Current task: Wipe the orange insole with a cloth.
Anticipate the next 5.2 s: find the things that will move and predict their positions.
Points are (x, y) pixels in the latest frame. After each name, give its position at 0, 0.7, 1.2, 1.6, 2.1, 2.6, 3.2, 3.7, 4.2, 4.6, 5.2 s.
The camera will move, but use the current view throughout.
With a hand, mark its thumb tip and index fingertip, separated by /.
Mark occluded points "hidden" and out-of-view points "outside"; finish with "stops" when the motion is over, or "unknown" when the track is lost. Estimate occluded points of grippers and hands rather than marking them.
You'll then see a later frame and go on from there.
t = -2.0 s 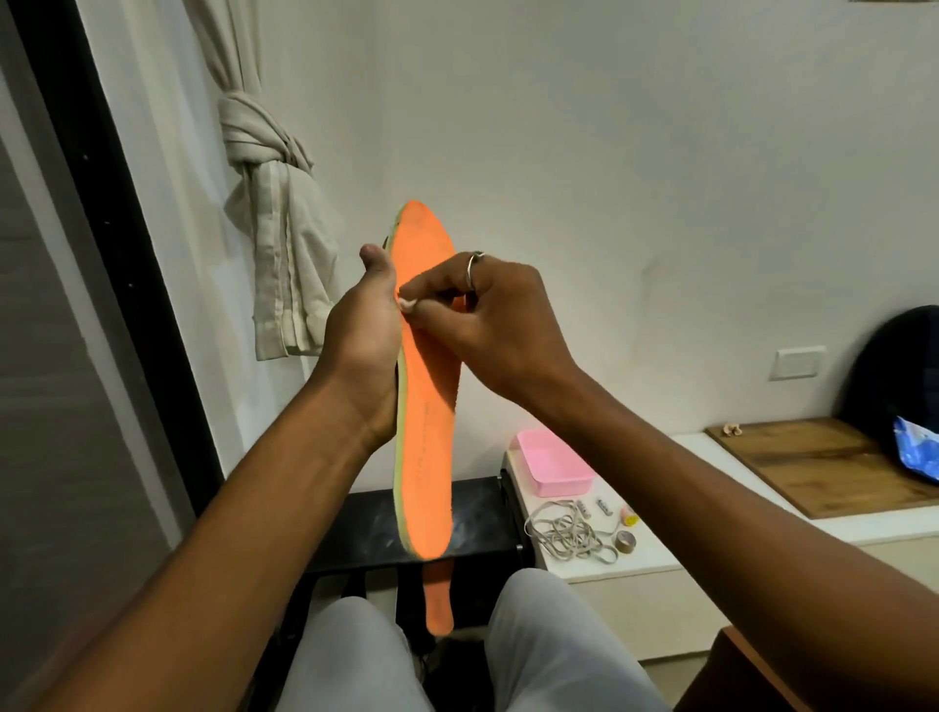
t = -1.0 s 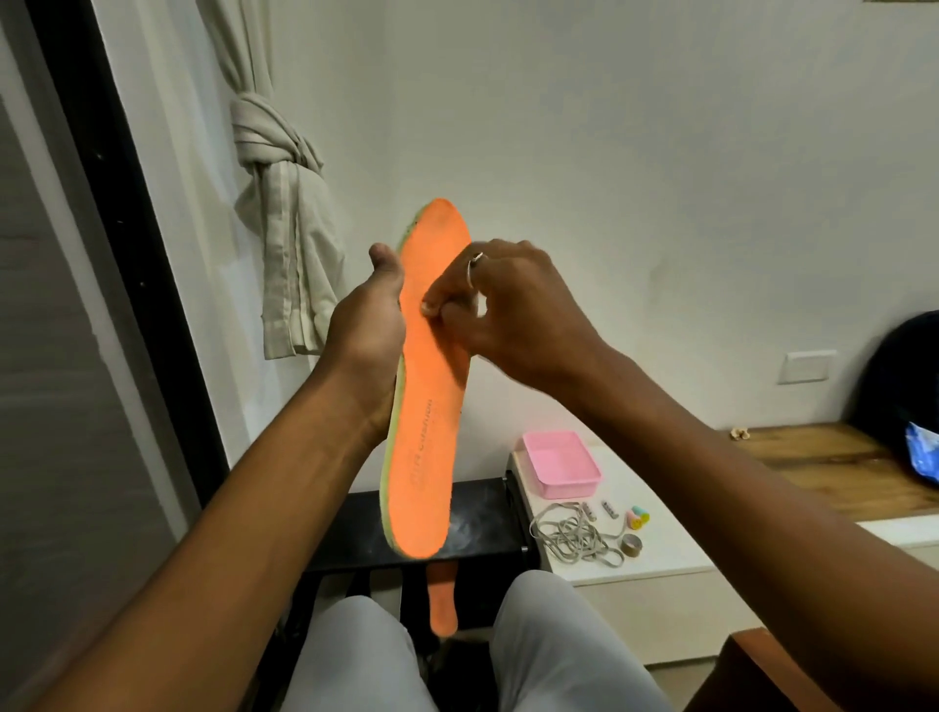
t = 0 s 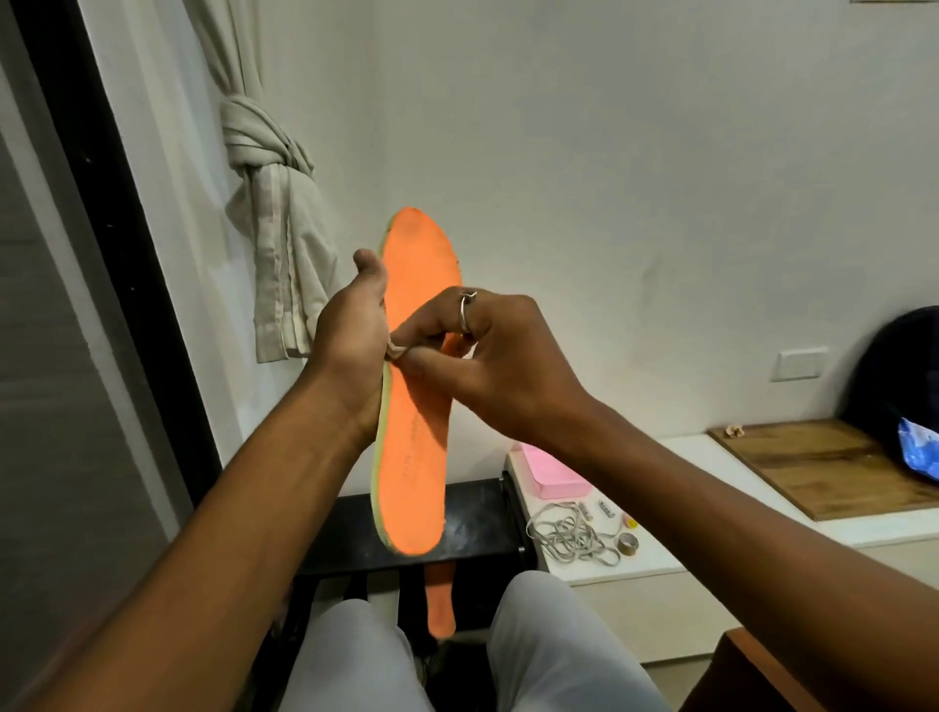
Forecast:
orange insole: (417, 385) (416, 341) (441, 350) (438, 343) (430, 323) (417, 322) (412, 326) (411, 328) (398, 322) (383, 317) (419, 336)
small crumpled cloth: (395, 349) (387, 348) (442, 323) (444, 308) (408, 358) (395, 375) (428, 354) (400, 375) (387, 385) (377, 398) (414, 366)
left hand: (375, 244)/(439, 280) (395, 251)/(414, 294) (411, 290)/(432, 307) (395, 277)/(454, 290) (392, 279)/(465, 298) (378, 276)/(445, 291) (375, 288)/(415, 299) (374, 288)/(428, 313) (364, 284)/(411, 306) (354, 278)/(405, 300) (391, 296)/(436, 316)
right hand: (412, 352)/(405, 340) (411, 361)/(400, 344) (463, 317)/(445, 318) (462, 305)/(450, 301) (425, 359)/(413, 350) (414, 376)/(402, 366) (439, 346)/(431, 342) (417, 378)/(401, 368) (406, 386)/(393, 377) (398, 399)/(383, 394) (434, 361)/(412, 356)

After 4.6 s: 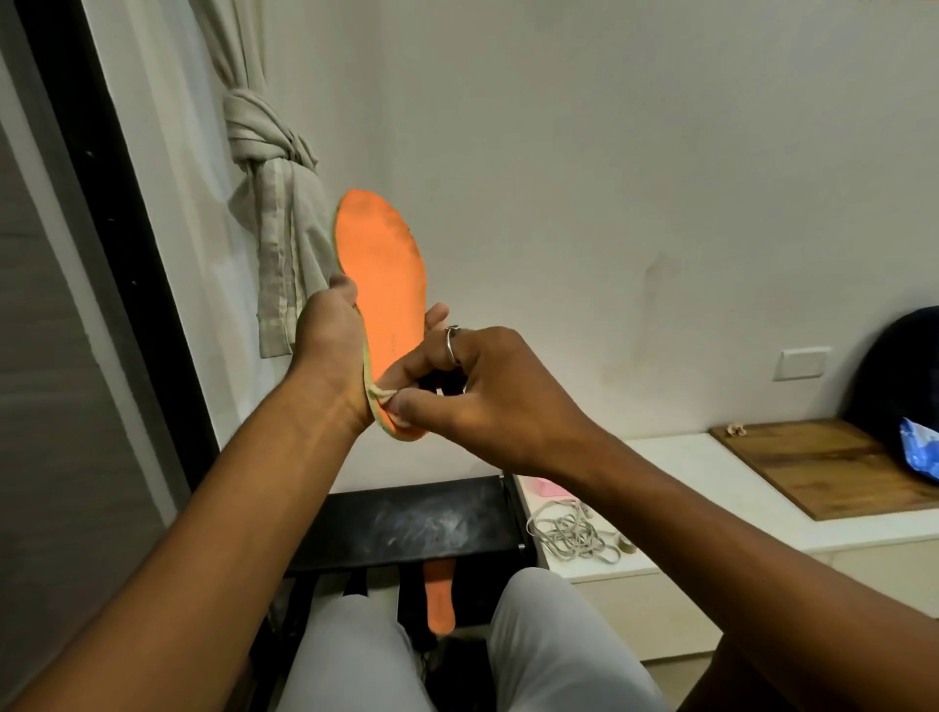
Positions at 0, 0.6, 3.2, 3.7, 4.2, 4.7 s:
orange insole: (386, 313) (422, 332) hidden hidden (484, 600) (479, 585)
small crumpled cloth: (380, 393) (416, 362) (470, 494) (464, 501) (464, 500) (459, 492)
left hand: (357, 273)/(408, 295) (393, 291)/(439, 312) unknown
right hand: (401, 395)/(385, 389) (437, 357)/(415, 352) (463, 497)/(470, 483) (458, 507)/(464, 490) (461, 507)/(465, 492) (458, 492)/(457, 486)

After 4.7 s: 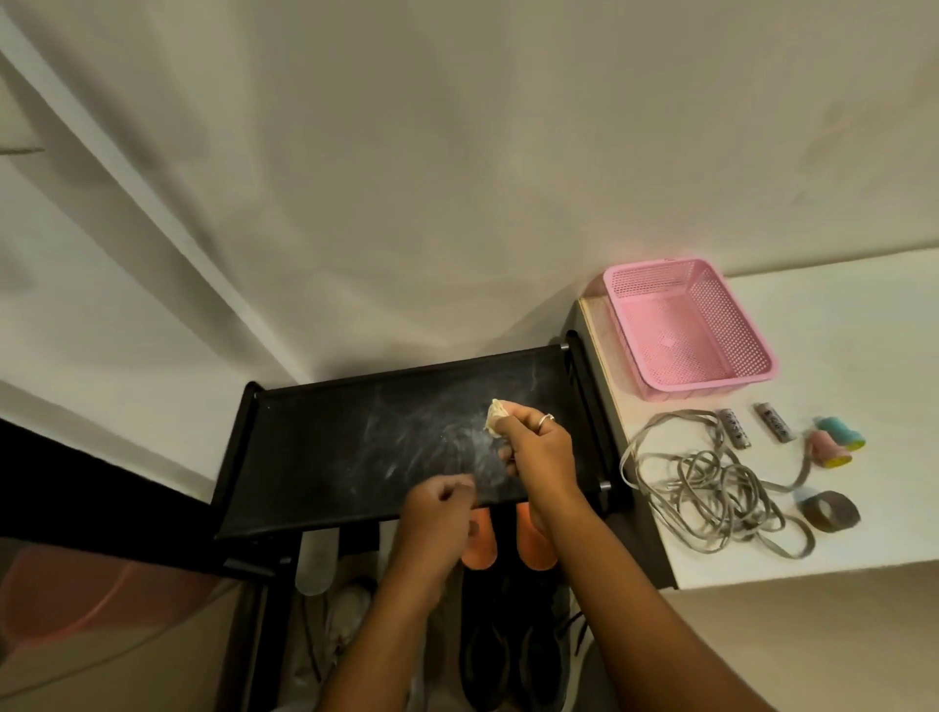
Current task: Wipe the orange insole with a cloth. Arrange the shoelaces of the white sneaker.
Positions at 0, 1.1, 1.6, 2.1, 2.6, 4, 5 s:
small crumpled cloth: (497, 417) (628, 301) (633, 306) stops
white sneaker: (401, 630) (401, 630) (401, 630) (401, 630) (401, 630) (274, 694) (406, 476)
left hand: (468, 474)/(481, 477) (435, 420)/(437, 409) (445, 422)/(452, 412) (436, 485)/(449, 504) (286, 666)/(281, 689) (283, 626)/(252, 659) (380, 424)/(351, 416)
right hand: (496, 421)/(494, 406) (622, 299)/(630, 296) (619, 301)/(622, 291) (481, 424)/(475, 416) (360, 621)/(379, 646) (315, 654)/(326, 677) (429, 423)/(461, 457)

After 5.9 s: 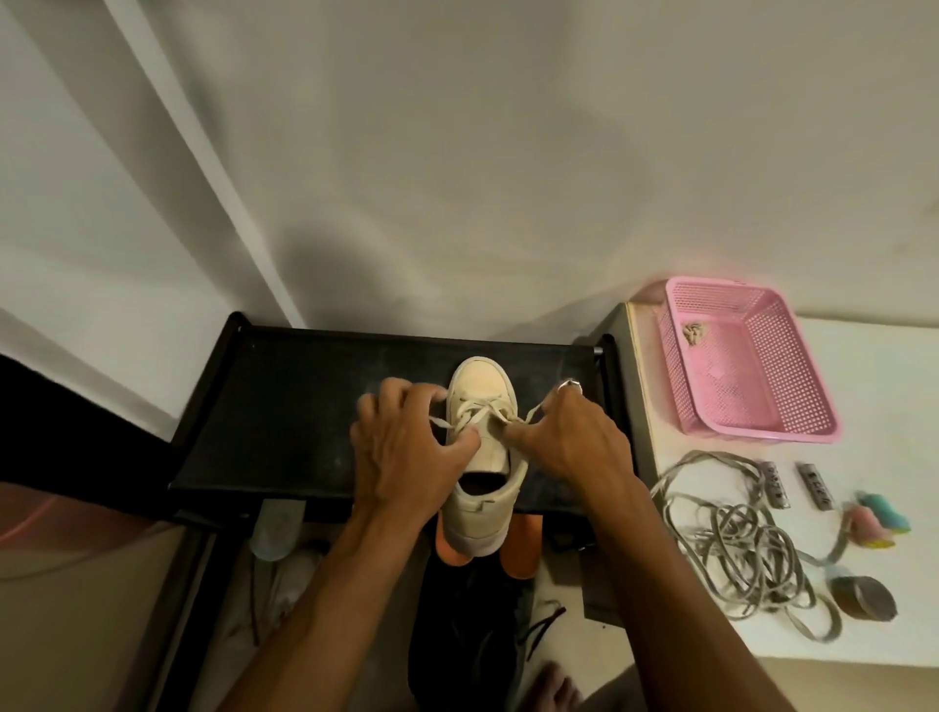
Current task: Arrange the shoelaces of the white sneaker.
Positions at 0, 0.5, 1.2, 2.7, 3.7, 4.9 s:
left hand: (476, 427)/(442, 397) (464, 405)/(467, 405) (454, 400)/(466, 389) (456, 395)/(457, 396) (429, 385)/(434, 388) (421, 425)/(420, 414)
right hand: (491, 422)/(541, 413) (492, 407)/(490, 406) (498, 403)/(495, 422) (502, 403)/(496, 409) (515, 388)/(509, 393) (521, 439)/(522, 417)

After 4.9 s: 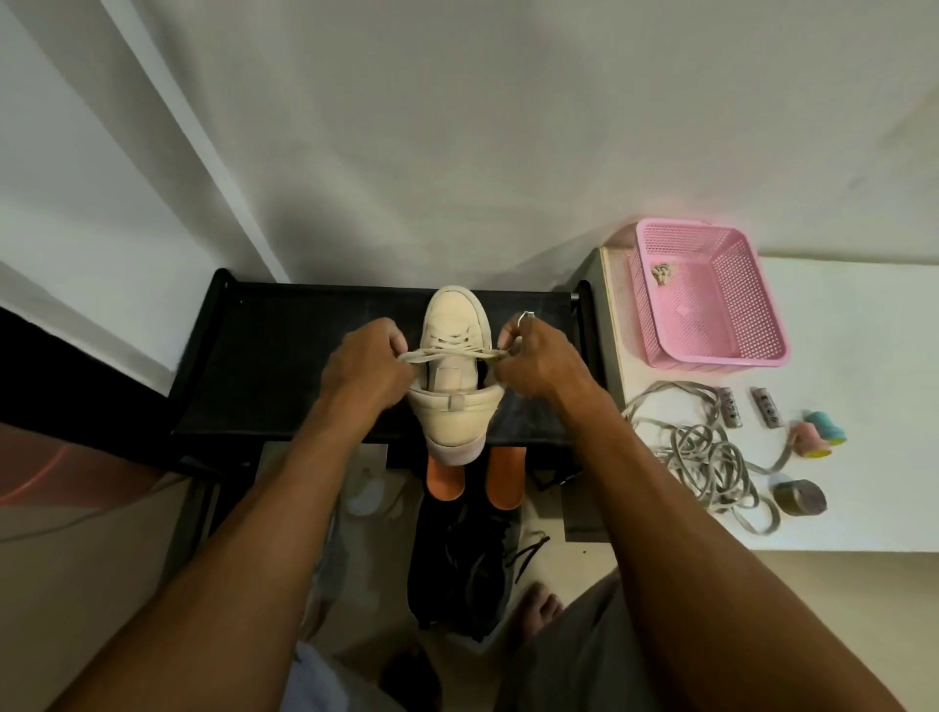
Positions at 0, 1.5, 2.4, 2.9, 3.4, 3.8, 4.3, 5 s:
left hand: (407, 366)/(405, 355) (439, 371)/(435, 321) (428, 331)/(413, 330) (425, 322)/(412, 325) (435, 324)/(422, 350) (444, 331)/(400, 346) (445, 345)/(398, 357) (439, 354)/(413, 374)
right hand: (500, 375)/(500, 354) (452, 333)/(469, 339) (448, 351)/(474, 332) (456, 325)/(478, 328) (457, 337)/(487, 338) (460, 336)/(507, 346) (461, 334)/(500, 362) (445, 351)/(471, 360)

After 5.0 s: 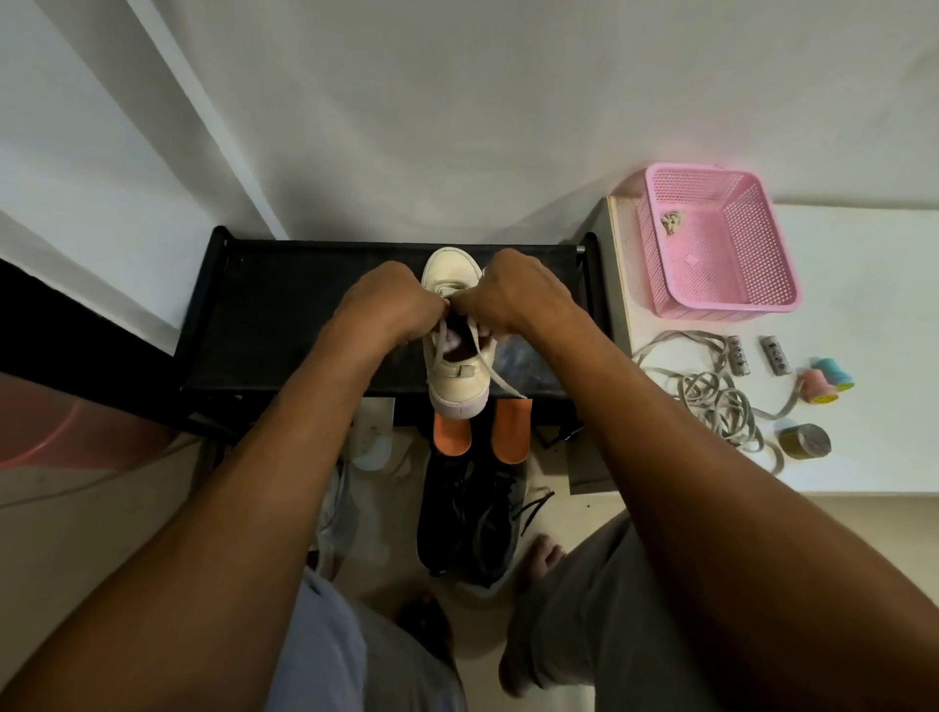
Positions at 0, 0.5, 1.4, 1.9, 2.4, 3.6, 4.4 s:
white sneaker: (458, 332) (459, 332) (460, 332) (458, 332) (458, 332) (457, 331) (338, 306)
left hand: (446, 304)/(420, 325) (446, 293)/(442, 308) (450, 277)/(449, 291) (447, 330)/(444, 328) (449, 336)/(429, 345) (453, 335)/(423, 332) (318, 314)/(307, 298)
right hand: (451, 300)/(478, 309) (459, 280)/(466, 295) (464, 283)/(465, 280) (471, 321)/(470, 319) (475, 338)/(490, 342) (473, 336)/(495, 330) (363, 306)/(374, 294)

